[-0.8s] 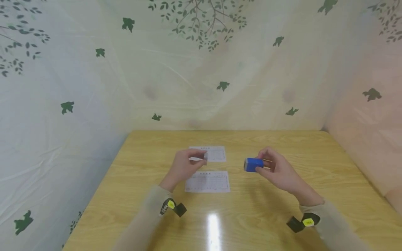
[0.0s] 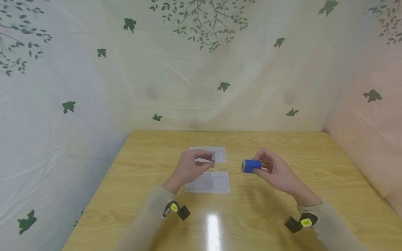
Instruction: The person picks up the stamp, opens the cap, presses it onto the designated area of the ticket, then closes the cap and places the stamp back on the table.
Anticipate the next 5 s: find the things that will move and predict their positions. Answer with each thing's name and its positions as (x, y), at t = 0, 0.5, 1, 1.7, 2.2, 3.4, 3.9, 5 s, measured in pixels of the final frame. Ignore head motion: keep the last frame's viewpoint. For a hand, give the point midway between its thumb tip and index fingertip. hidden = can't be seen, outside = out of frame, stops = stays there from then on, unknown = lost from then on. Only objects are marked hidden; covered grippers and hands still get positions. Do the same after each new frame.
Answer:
blue stamp: (251, 166) (251, 166) (250, 167) (249, 168) (249, 168) (248, 166) (259, 161) (276, 162)
clear plastic stamp cap: (213, 159) (225, 161) (232, 163) (239, 165) (240, 166) (240, 166) (253, 166) (271, 166)
left hand: (215, 159) (228, 162) (234, 163) (240, 165) (242, 165) (240, 164) (220, 164) (200, 167)
right hand: (255, 166) (254, 166) (253, 167) (252, 167) (251, 168) (250, 166) (257, 160) (273, 160)

